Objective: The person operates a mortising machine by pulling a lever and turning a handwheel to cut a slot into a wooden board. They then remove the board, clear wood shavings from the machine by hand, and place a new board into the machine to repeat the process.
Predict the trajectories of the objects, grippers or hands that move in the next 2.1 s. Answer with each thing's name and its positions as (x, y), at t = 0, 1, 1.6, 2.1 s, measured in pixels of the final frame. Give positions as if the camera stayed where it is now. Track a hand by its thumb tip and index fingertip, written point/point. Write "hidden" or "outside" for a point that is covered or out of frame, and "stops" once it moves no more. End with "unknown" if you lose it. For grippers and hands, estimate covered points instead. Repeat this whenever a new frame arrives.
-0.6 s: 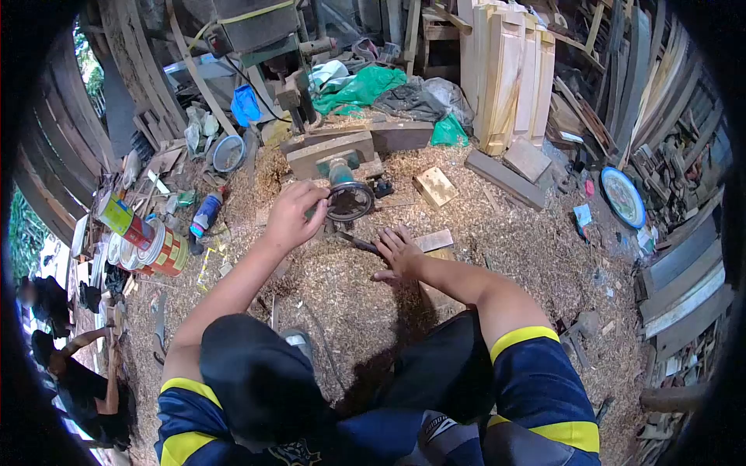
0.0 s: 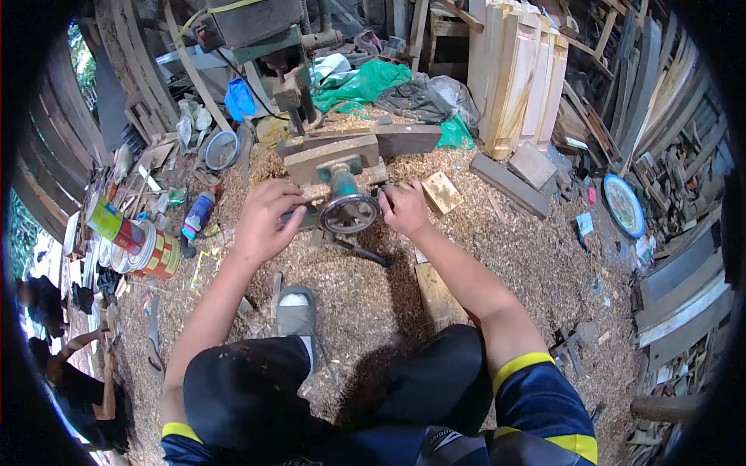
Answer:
dark wooden board with slot: (371, 137) (356, 129) (370, 128) (390, 131)
metal handwheel: (349, 214) (356, 194) (350, 207) (346, 200)
left hand: (301, 211)/(302, 203) (371, 191)/(373, 181) (360, 203)/(369, 190) (360, 195)/(367, 184)
right hand: (382, 196)/(386, 197) (389, 135)/(381, 119) (405, 130)/(390, 120) (458, 125)/(448, 116)

